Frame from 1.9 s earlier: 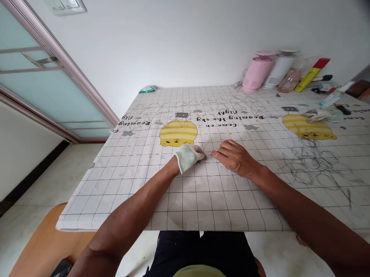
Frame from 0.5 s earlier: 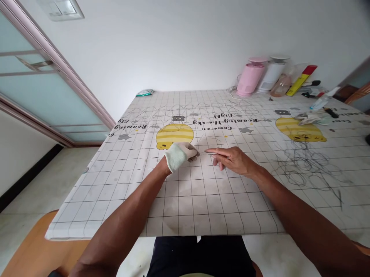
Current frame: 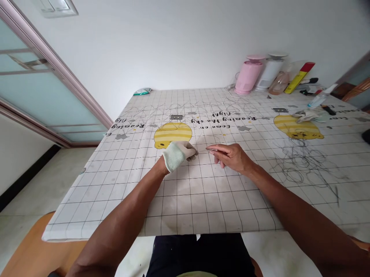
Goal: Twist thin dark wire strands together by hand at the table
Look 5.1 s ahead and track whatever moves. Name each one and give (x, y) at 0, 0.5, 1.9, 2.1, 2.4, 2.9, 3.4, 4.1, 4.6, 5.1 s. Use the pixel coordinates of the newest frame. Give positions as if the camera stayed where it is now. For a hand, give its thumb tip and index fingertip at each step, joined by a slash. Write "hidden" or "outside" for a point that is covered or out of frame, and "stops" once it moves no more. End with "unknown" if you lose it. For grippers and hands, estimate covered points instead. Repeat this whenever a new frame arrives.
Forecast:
thin dark wire strand: (203, 151) (202, 153) (210, 150) (206, 147) (206, 152) (208, 157) (205, 156) (207, 155) (207, 152) (208, 150)
left hand: (195, 153)/(198, 154) (196, 153)/(198, 155) (203, 148)/(205, 152) (199, 141)/(199, 135) (204, 146)/(204, 147) unknown
right hand: (212, 154)/(206, 151) (211, 155)/(204, 154) (213, 143)/(214, 150) (212, 146)/(216, 155) (209, 152)/(218, 159) (209, 153)/(219, 160) (210, 152)/(206, 156) (211, 153)/(206, 155) (213, 150)/(208, 152) (215, 149)/(211, 149)

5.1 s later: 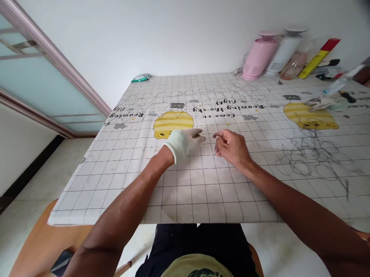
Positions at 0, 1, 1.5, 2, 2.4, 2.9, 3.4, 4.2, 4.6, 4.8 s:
thin dark wire strand: (210, 140) (210, 140) (209, 140) (208, 142) (208, 139) (209, 137) (210, 139) (212, 144) (224, 141) (224, 136)
left hand: (202, 137)/(202, 138) (200, 140)/(202, 145) (200, 136)/(203, 134) (199, 141)/(202, 140) (200, 137)/(200, 124) (200, 133)/(200, 140) (200, 137)/(203, 138) (234, 170)/(223, 176) (229, 169)/(217, 175) (229, 168)/(218, 175)
right hand: (217, 139)/(213, 140) (219, 135)/(219, 140) (215, 139)/(218, 146) (214, 139)/(218, 145) (217, 138)/(220, 145) (218, 135)/(220, 140) (219, 135)/(221, 140) (209, 126)/(213, 129) (227, 124)/(228, 126) (227, 121)/(228, 123)

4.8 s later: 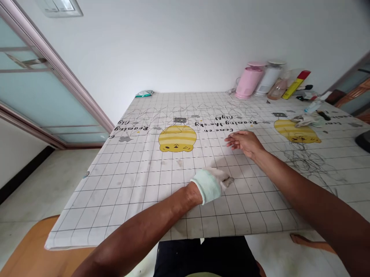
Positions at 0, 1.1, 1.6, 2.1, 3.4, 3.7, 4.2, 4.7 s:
thin dark wire strand: (226, 149) (212, 136) (214, 138) hidden hidden hidden hidden hidden
thin dark wire strand: hidden hidden hidden hidden (303, 173) (315, 165) (260, 155) (215, 157)
right hand: (228, 135)/(229, 137) (214, 128)/(217, 125) (217, 128)/(219, 126) (314, 132)/(315, 135) (306, 176)/(311, 181) (324, 165)/(327, 169) (267, 152)/(271, 157) (221, 154)/(221, 162)

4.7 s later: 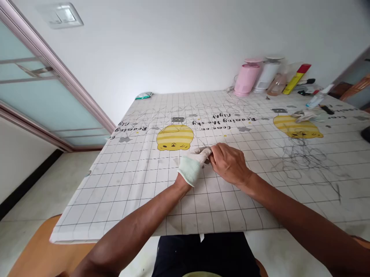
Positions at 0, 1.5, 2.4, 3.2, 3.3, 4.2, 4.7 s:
left hand: (212, 149)/(216, 156) (205, 150)/(207, 154) (208, 149)/(211, 151) (209, 149)/(211, 147) (209, 150)/(210, 147) (207, 152)/(212, 152) (203, 153)/(208, 158)
right hand: (215, 151)/(215, 158) (220, 145)/(212, 144) (224, 142)/(217, 143) (217, 145)/(213, 148) (216, 145)/(213, 147) (218, 146)/(211, 147) (215, 154)/(206, 152)

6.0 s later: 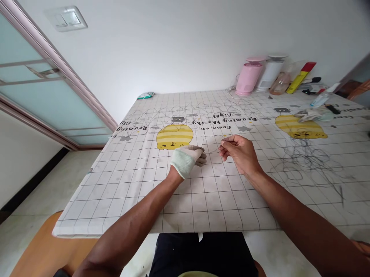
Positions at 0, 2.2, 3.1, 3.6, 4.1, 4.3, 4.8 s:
thin dark wire strand: (213, 148) (210, 147) (208, 156) stops
right hand: (221, 141)/(222, 143) (219, 146)/(220, 147) (213, 151)/(210, 152) (211, 152)/(210, 152) (215, 150)/(213, 152) stops

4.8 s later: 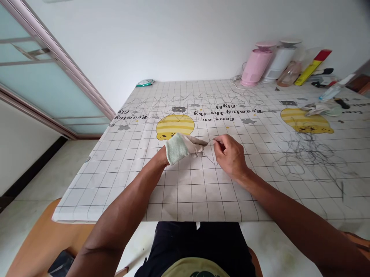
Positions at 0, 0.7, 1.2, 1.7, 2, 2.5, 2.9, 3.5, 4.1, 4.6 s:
thin dark wire strand: (210, 148) (207, 146) (214, 135) (209, 139) (209, 141) (208, 144) (209, 138) (207, 137) (227, 128) (235, 114)
left hand: (203, 149)/(206, 145) (197, 135)/(200, 139) (207, 136)/(207, 135) (203, 133)/(206, 136) (203, 134)/(205, 132) (203, 132)/(206, 137) (202, 134)/(206, 137) (199, 131)/(202, 135) (201, 140)/(202, 149) (200, 143)/(204, 150)
right hand: (216, 142)/(215, 144) (215, 140)/(216, 145) (222, 132)/(223, 138) (214, 139)/(212, 142) (213, 141)/(211, 144) (212, 144)/(209, 147) (216, 139)/(212, 138) (215, 139)/(211, 139) (230, 124)/(233, 126) (237, 113)/(239, 113)

